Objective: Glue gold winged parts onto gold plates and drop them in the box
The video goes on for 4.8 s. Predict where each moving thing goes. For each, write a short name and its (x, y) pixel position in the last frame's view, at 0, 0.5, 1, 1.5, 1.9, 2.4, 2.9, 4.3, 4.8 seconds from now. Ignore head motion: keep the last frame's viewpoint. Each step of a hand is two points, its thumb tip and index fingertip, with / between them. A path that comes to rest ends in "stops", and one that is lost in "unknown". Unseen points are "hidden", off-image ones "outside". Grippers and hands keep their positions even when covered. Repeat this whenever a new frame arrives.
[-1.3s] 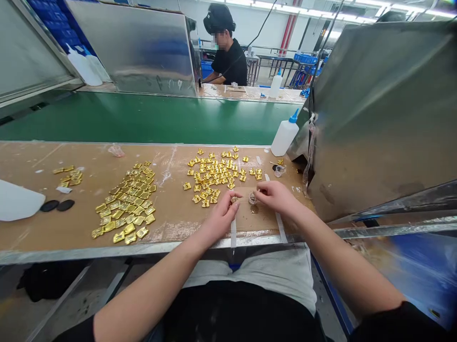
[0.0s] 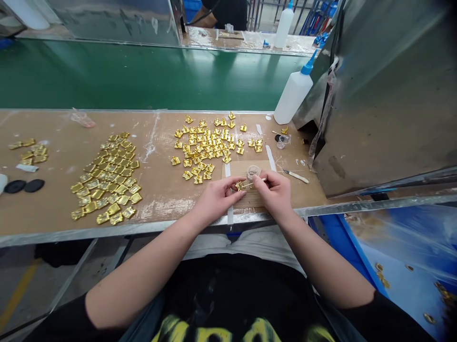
thin glue applicator stick: (249, 184) (254, 170) (250, 184) (249, 185) (249, 183) (249, 185) (268, 173) hidden hidden
right hand: (256, 176)/(263, 190) (253, 168)/(262, 178) (257, 176)/(266, 192) (253, 178)/(261, 192) (252, 177)/(260, 190) (253, 178)/(260, 193) (266, 170)/(270, 186) (431, 116)/(439, 113) outside

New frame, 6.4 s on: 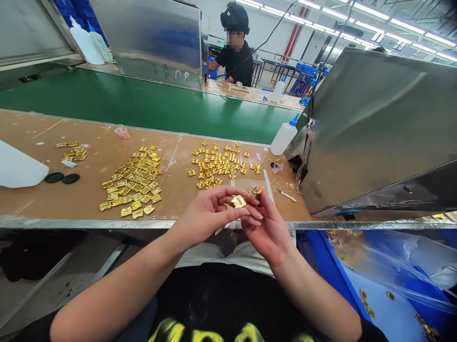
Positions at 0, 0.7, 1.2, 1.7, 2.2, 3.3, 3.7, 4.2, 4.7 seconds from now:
gold rectangular plate: (239, 201) (243, 213) (242, 215) (247, 221) (250, 229) (247, 220) (242, 220) (224, 202) (197, 194)
gold winged ring part: (256, 191) (246, 209) (245, 210) (249, 213) (251, 221) (247, 214) (245, 214) (222, 200) (197, 192)
left hand: (250, 210)/(251, 198) (254, 226)/(254, 214) (252, 226)/(254, 218) (250, 232)/(241, 203) (254, 240)/(237, 211) (244, 228)/(234, 205) (247, 222)/(236, 202) (222, 208)/(221, 190) (196, 197)/(197, 193)
right hand: (262, 191)/(258, 195) (248, 217)/(245, 212) (250, 225)/(242, 215) (248, 219)/(245, 216) (251, 228)/(246, 222) (247, 220)/(243, 216) (246, 219)/(244, 215) (255, 213)/(253, 208) (273, 210)/(272, 206)

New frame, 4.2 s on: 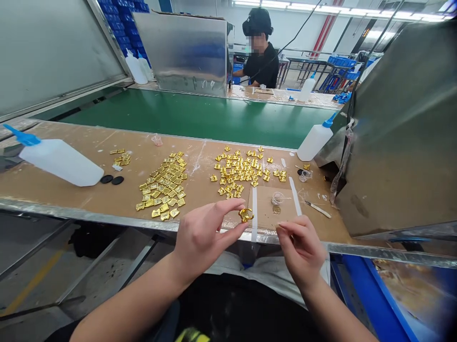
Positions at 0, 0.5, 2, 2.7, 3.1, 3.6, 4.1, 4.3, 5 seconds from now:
gold rectangular plate: (246, 216) (218, 200) (225, 194) stops
gold winged ring part: (243, 213) (218, 198) (226, 192) stops
gold rectangular plate: hidden hidden (263, 201) (266, 211) stops
thin glue applicator stick: hidden hidden (280, 193) (276, 208) (274, 207) (287, 197) (284, 199) (283, 204) (274, 209)
left hand: (243, 221)/(243, 203) (217, 204)/(218, 200) (266, 204)/(270, 198) (270, 218)/(272, 206) stops
right hand: (280, 229)/(279, 225) (301, 227)/(301, 222) (283, 192)/(294, 198) (281, 203)/(289, 217) (279, 202)/(287, 216) (292, 195)/(300, 209) (288, 195)/(299, 206) (293, 200)/(300, 214) (279, 204)/(288, 218)

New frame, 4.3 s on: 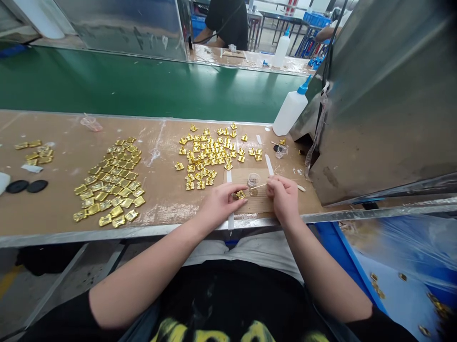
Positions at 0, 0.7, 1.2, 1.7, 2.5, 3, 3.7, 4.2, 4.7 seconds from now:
gold rectangular plate: (241, 195) (241, 195) (240, 194) (239, 194) (236, 192) (237, 190) (240, 187) (226, 201) (223, 213)
gold winged ring part: hidden hidden hidden hidden hidden hidden (353, 213) (290, 187) (268, 198)
thin glue applicator stick: (258, 186) (249, 192) (249, 193) (261, 182) hidden hidden hidden hidden hidden
left hand: (245, 201)/(248, 190) (245, 201)/(248, 190) (244, 201)/(247, 189) (245, 200)/(247, 189) (249, 197)/(236, 181) unknown
right hand: (268, 180)/(276, 194) (254, 187)/(264, 200) (255, 187)/(264, 201) (266, 180)/(273, 196) (421, 200)/(383, 210) unknown

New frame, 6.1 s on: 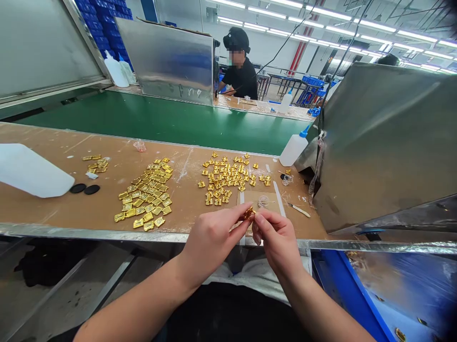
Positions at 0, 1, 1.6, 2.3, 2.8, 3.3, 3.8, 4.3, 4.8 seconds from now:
gold rectangular plate: (248, 214) (253, 215) (254, 217) (229, 213) (221, 213) (240, 228) (252, 243) (255, 254) (250, 256)
gold winged ring part: (253, 216) (258, 220) (257, 221) (223, 216) (216, 215) (240, 222) (251, 234) (255, 244) (250, 245)
left hand: (249, 221)/(255, 205) (254, 225)/(258, 212) (254, 224)/(258, 215) (229, 215)/(228, 207) (222, 216)/(219, 208) (243, 223)/(246, 225) (247, 246)/(249, 239) (251, 256)/(254, 249) (245, 258)/(246, 250)
right hand: (255, 216)/(252, 229) (263, 219)/(255, 229) (260, 219)/(255, 237) (264, 221)/(254, 216) (261, 223)/(251, 219) (245, 232)/(242, 227) (253, 245)/(254, 239) (257, 257)/(256, 250) (250, 259)/(254, 251)

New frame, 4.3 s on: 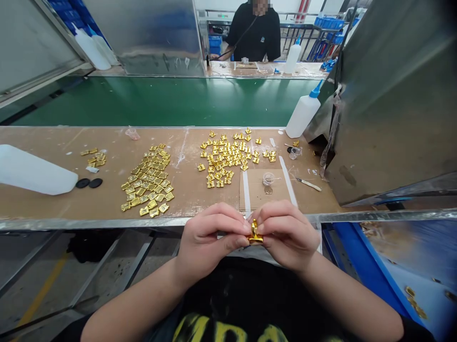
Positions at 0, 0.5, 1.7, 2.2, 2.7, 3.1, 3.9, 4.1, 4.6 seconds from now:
gold rectangular plate: (255, 238) (249, 240) (242, 213) (243, 208) (247, 205) (248, 207) (253, 210) stops
gold winged ring part: (254, 227) (249, 229) (243, 210) (243, 213) (247, 211) stops
left hand: (251, 241)/(253, 233) (244, 242)/(245, 234) (242, 217)/(245, 197) (238, 217)/(245, 205) (243, 214)/(248, 204) (244, 213)/(252, 204) (243, 218)/(259, 208) stops
right hand: (258, 241)/(256, 234) (250, 244)/(252, 236) (247, 223)/(247, 223) (243, 218)/(245, 224) (248, 218)/(248, 223) stops

